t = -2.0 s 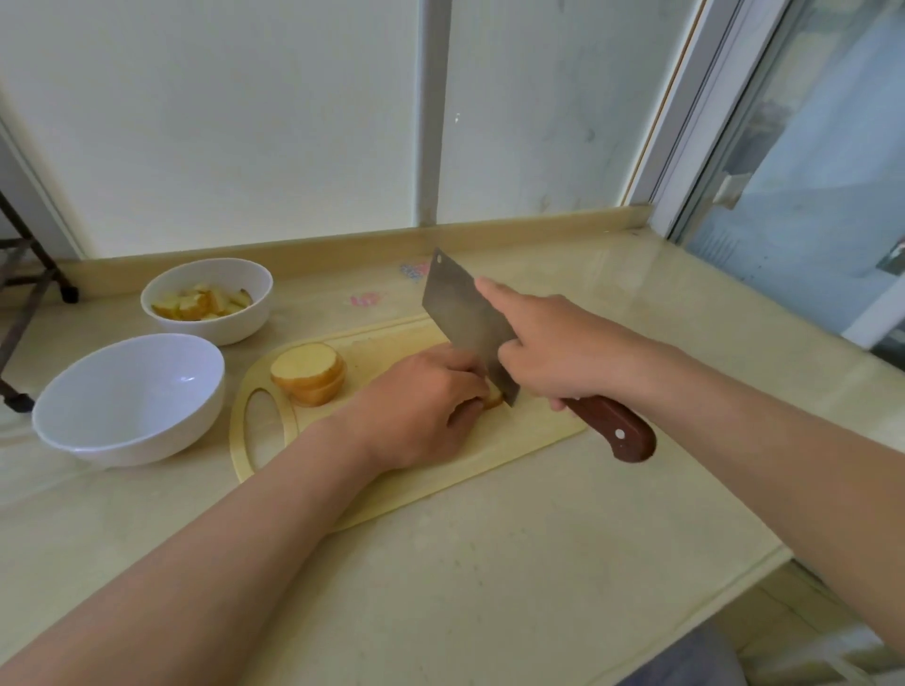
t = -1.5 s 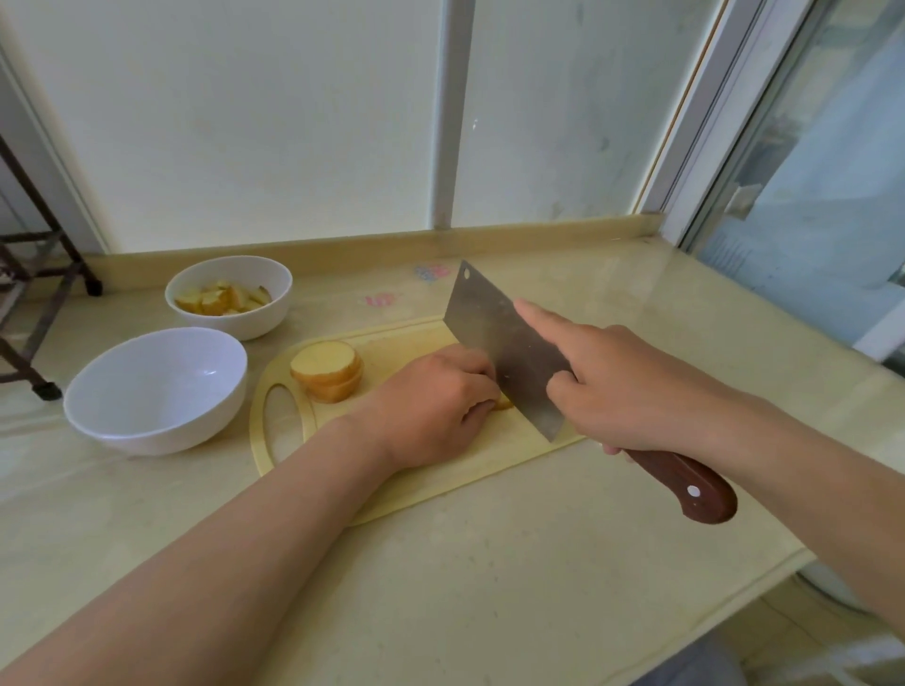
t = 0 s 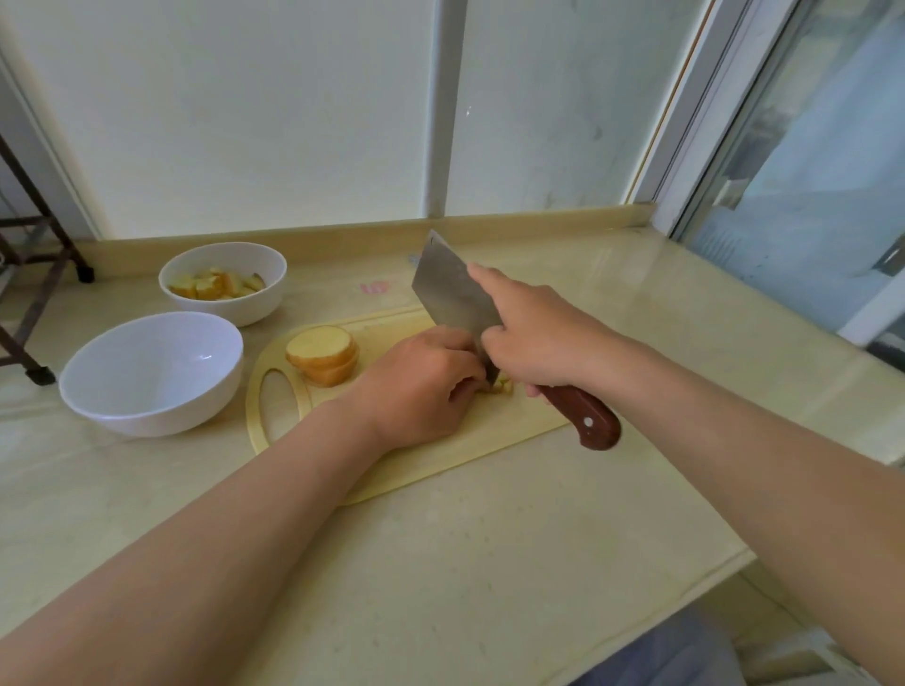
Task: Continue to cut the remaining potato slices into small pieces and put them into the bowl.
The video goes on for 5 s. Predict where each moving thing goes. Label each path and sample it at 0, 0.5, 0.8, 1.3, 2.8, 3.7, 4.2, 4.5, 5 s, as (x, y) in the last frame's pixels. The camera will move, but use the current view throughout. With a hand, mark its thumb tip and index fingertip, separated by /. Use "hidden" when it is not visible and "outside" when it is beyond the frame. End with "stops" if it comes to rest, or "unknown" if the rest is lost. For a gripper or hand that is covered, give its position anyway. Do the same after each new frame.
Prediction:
cleaver with wooden handle: (471, 310) (576, 358) (555, 375) (523, 381) (319, 285) (331, 277) (351, 253) (351, 248) (389, 235)
potato slice: (492, 383) (480, 366) (482, 364) (489, 363) hidden (242, 284) hidden hidden hidden
left hand: (473, 381)/(485, 385) (461, 375)/(460, 357) (468, 373)/(464, 315) (476, 371)/(461, 364) (340, 221)/(319, 184) (237, 249)/(250, 241) (232, 234)/(236, 234) (225, 196)/(223, 214) (338, 324)/(339, 293)
right hand: (498, 332)/(464, 253) (610, 374)/(584, 302) (587, 396)/(561, 322) (548, 397)/(523, 329) (355, 282)/(322, 215) (363, 272)/(325, 228) (387, 247)/(357, 198) (390, 243)/(359, 194) (426, 229)/(386, 190)

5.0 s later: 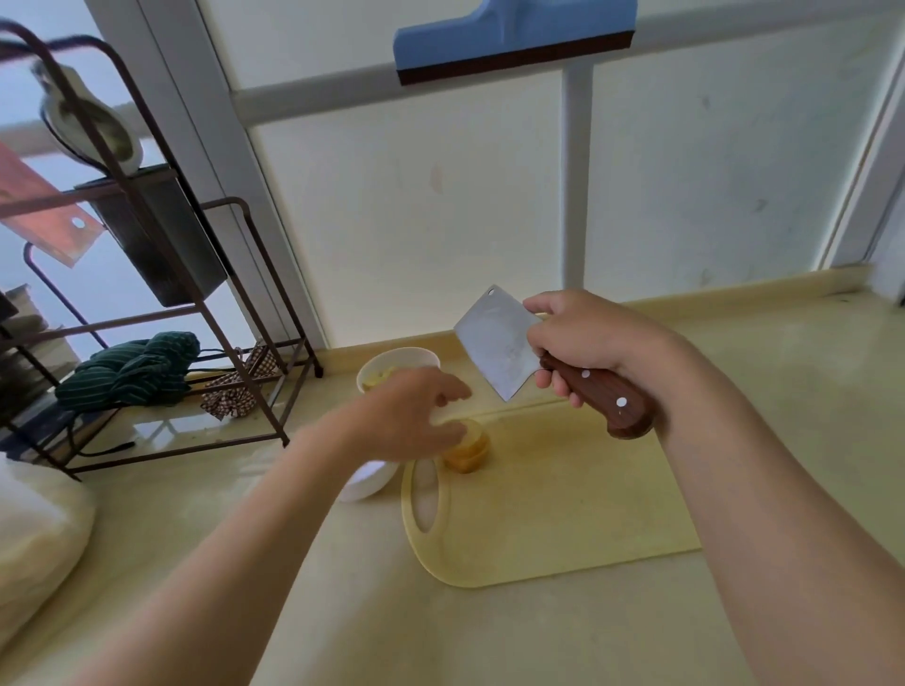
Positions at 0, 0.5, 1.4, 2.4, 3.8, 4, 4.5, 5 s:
cleaver with wooden handle: (513, 347) (598, 402) (657, 419) (647, 425) (641, 425) (645, 424) (655, 455) (629, 431)
potato slice: (468, 434) (464, 438) (614, 475) stops
left hand: (468, 424)/(473, 394) (468, 465)/(485, 416) (641, 451)/(583, 444) (641, 493)/(622, 472) (605, 480)/(623, 477) (609, 482)/(628, 482) (611, 481)/(630, 479) (602, 482)/(609, 487)
right hand: (543, 342)/(512, 308) (636, 413)/(594, 354) (698, 421)/(646, 355) (674, 436)/(614, 359) (679, 433)/(611, 358) (690, 435)/(623, 357) (698, 462)/(623, 382) (674, 445)/(613, 361)

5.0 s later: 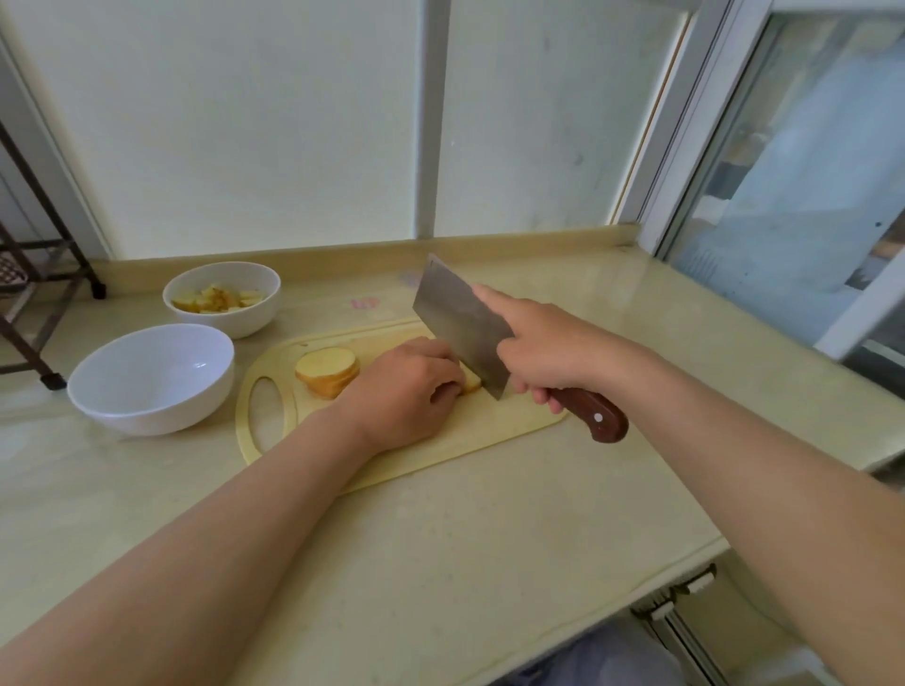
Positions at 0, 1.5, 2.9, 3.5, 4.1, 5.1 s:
cleaver with wooden handle: (479, 337) (472, 349) (542, 357) (511, 373) (518, 373) (495, 343)
potato slice: (468, 379) (451, 385) (449, 361) (451, 369) (465, 381) (455, 382)
left hand: (455, 386)/(461, 390) (437, 379)/(440, 391) (438, 373)/(444, 345) (445, 379)/(449, 329) (445, 385)/(467, 364) (471, 396)/(465, 367)
right hand: (516, 345)/(467, 273) (509, 359)/(461, 279) (571, 376)/(554, 311) (538, 386)/(515, 326) (550, 381)/(516, 320) (525, 360)/(489, 284)

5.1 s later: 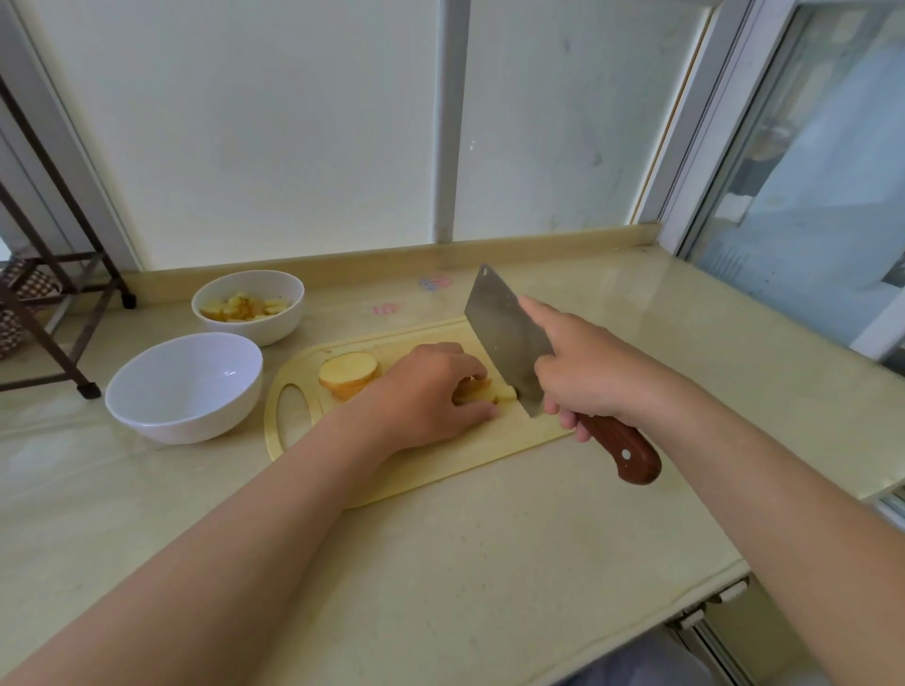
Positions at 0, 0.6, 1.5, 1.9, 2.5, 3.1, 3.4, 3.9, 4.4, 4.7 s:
cleaver with wooden handle: (520, 348) (525, 337) (560, 324) (502, 323) (518, 307) (533, 332) (527, 341) (523, 346) (514, 341) (512, 341)
left hand: (498, 402)/(489, 372) (501, 405)/(484, 383) (492, 408)/(496, 382) (491, 412)/(493, 378) (491, 418)/(498, 373) (460, 403)/(471, 382) (475, 410)/(484, 375) (490, 398)/(478, 395) (507, 390)/(493, 376) (496, 393)/(485, 383)
right hand: (553, 365)/(514, 288) (559, 351)/(524, 273) (593, 344)/(565, 276) (536, 338)/(502, 277) (542, 326)/(527, 265) (564, 341)/(532, 283) (560, 349)/(523, 289) (555, 357)/(511, 290) (547, 351)/(504, 285) (543, 352)/(500, 281)

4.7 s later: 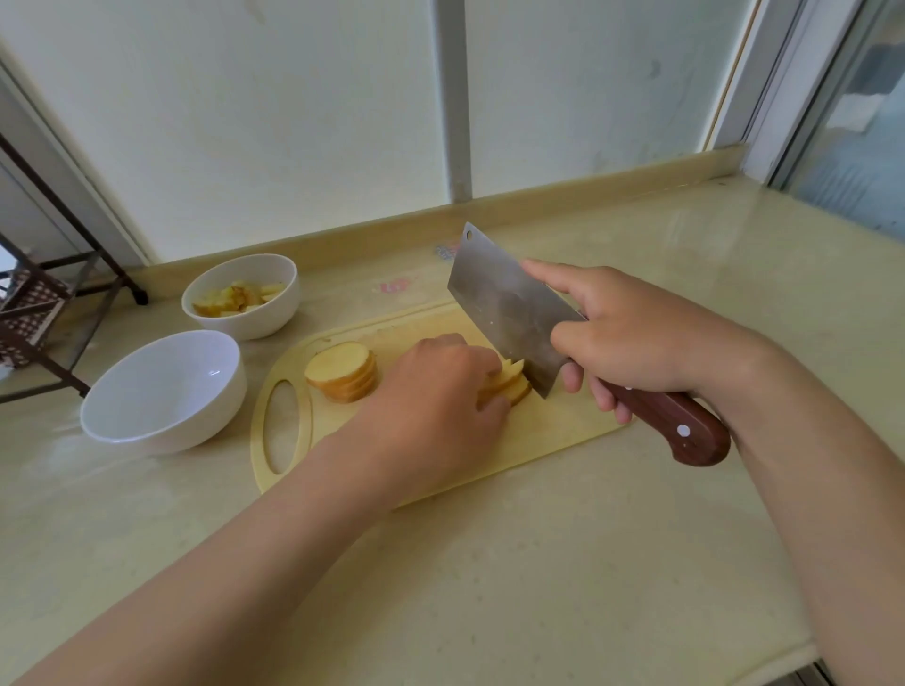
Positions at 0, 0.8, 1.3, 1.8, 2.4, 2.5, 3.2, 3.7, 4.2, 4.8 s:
potato slice: (506, 379) (506, 383) (498, 382) (497, 381) (488, 377) (490, 377) (488, 379) (489, 380) (502, 383) (506, 390)
left hand: (506, 388)/(497, 373) (500, 377)/(493, 377) (475, 356)/(487, 358) (486, 362)/(478, 359) (449, 341)/(472, 346) (453, 348)/(473, 354) (509, 404)/(495, 357) (500, 402)/(495, 360) (500, 388)/(492, 368) (490, 400)/(491, 398)
right hand: (565, 334)/(509, 246) (552, 332)/(503, 245) (568, 331)/(519, 246) (560, 328)/(509, 242) (564, 326)/(516, 243) (566, 327)/(516, 243) (566, 330)/(512, 243) (567, 331)/(511, 243) (546, 333)/(486, 243) (560, 347)/(493, 253)

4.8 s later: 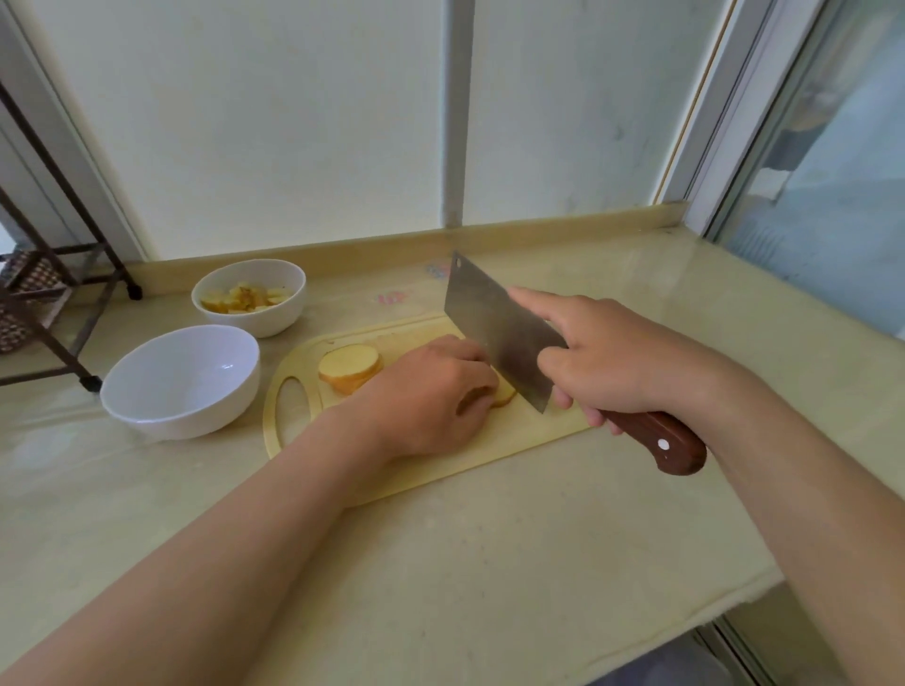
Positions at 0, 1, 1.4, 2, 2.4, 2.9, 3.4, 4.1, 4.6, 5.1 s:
cleaver with wooden handle: (519, 341) (514, 334) (520, 358) (466, 325) (497, 354) (499, 356) (491, 362) (481, 349) (526, 314) (600, 384)
potato slice: (502, 390) (496, 389) (496, 394) (493, 395) (490, 400) (491, 400) (480, 398) (481, 400) (489, 389) (504, 396)
left hand: (488, 399)/(487, 397) (485, 397)/(478, 404) (484, 398)/(478, 408) (474, 401)/(474, 410) (479, 397)/(470, 410) (477, 396)/(472, 408) (462, 401)/(472, 409) (462, 400)/(470, 403) (442, 394)/(455, 381) (494, 399)/(483, 325)
right hand: (554, 353)/(498, 273) (544, 342)/(501, 263) (553, 357)/(501, 280) (498, 339)/(460, 261) (531, 362)/(483, 278) (532, 366)/(483, 281) (525, 369)/(480, 285) (517, 361)/(477, 281) (563, 329)/(528, 246) (631, 414)/(615, 339)

